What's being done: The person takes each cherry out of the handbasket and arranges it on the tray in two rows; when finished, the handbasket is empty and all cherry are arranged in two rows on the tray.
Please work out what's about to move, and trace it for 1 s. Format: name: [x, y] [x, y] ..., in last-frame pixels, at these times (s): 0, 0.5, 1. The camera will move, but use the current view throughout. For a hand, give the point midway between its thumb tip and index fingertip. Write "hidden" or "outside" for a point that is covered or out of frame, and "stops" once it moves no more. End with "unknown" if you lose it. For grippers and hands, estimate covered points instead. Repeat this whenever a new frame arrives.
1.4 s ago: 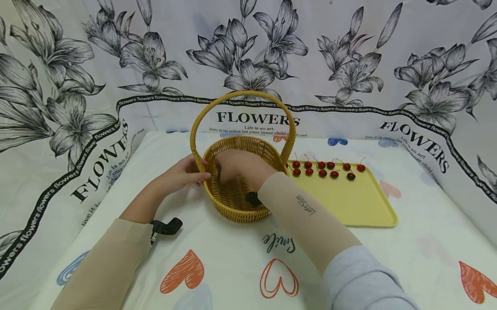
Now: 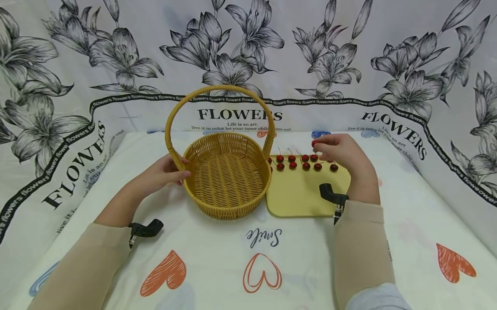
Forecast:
red cherry: [315, 144] [352, 157] hidden
right hand: [309, 143] [346, 158] [347, 169]

